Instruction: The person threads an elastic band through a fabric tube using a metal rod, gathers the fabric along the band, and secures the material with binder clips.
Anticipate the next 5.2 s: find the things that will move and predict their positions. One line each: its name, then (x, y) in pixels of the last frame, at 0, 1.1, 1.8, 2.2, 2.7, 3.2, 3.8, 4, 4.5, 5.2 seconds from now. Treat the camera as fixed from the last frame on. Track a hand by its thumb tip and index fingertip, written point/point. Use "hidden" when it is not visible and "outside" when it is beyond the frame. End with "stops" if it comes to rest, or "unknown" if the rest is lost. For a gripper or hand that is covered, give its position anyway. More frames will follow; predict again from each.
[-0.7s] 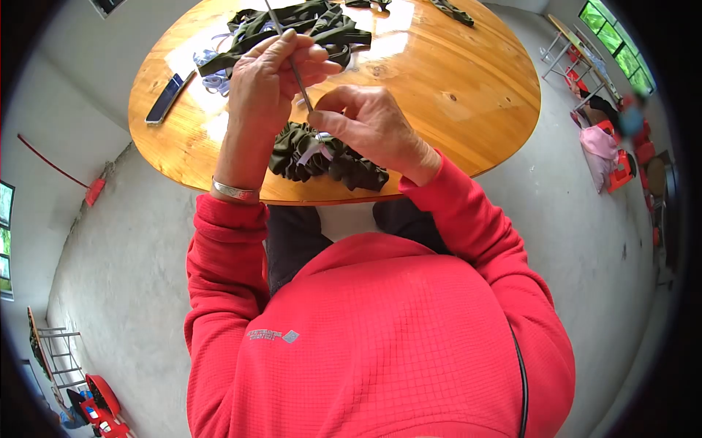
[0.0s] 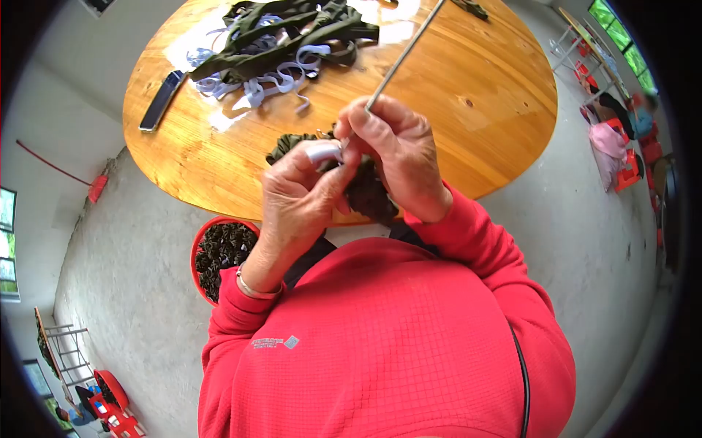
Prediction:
long metal threading rod: (393, 70) (399, 76) (476, 78) (411, 80) (409, 81) (439, 77) (400, 101) (426, 94) (436, 110) (469, 96)
gathered olive green fabric tube: (353, 181) (328, 166) (330, 160) (332, 145) (348, 170) (344, 172) (362, 173) (359, 182) (363, 178) (321, 168)
pale lavender elastic band: (325, 153) (381, 238) (374, 187) (357, 175) (363, 238) (368, 239) (377, 238) (370, 246) (377, 231) (291, 180)
black binder clip: hidden (360, 129) (360, 129) (360, 129) (360, 129) (360, 129) (360, 129) (360, 129) (360, 129) (361, 173)
left hand: (352, 167)/(349, 154) (359, 233)/(355, 227) (320, 200)/(319, 193) (345, 191)/(365, 165) (337, 241)/(312, 237) (332, 233)/(303, 238) (349, 226)/(320, 235) (331, 238)/(308, 248) (345, 224)/(305, 228) (278, 170)/(266, 198)
right hand: (360, 110)/(347, 125) (388, 167)/(401, 213) (464, 114)/(459, 165) (402, 89)/(391, 144) (385, 171)/(405, 216) (426, 151)/(439, 204) (393, 135)/(411, 187) (416, 154)/(434, 203) (430, 133)/(439, 184) (477, 119)/(482, 160)

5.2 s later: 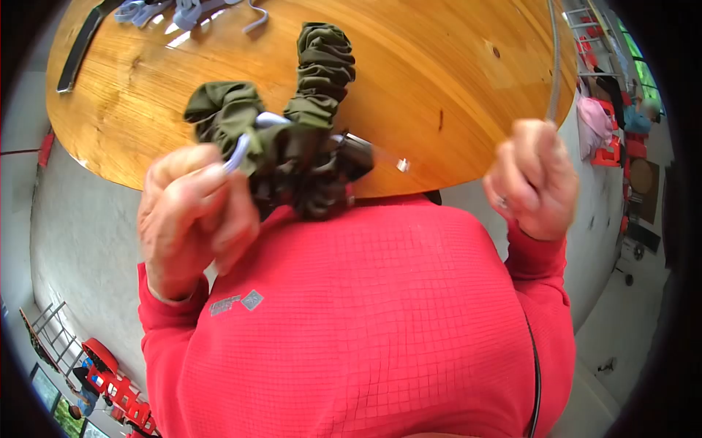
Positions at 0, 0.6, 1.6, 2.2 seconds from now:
long metal threading rod: (555, 82) (453, 31) (458, 24) (458, 24)
gathered olive green fabric tube: (287, 137) (302, 88) (298, 103) (259, 135)
pale lavender elastic band: (238, 153) (207, 92) (208, 111) (154, 93)
black binder clip: (359, 153) (362, 135) stops
left hand: (211, 164)/(197, 217) (193, 110)/(214, 149) (196, 130)/(222, 170) (156, 115)/(197, 130)
right hand: (558, 123)/(540, 176) (451, 73)/(458, 118) (448, 100)/(459, 60) (315, 120)/(253, 78)

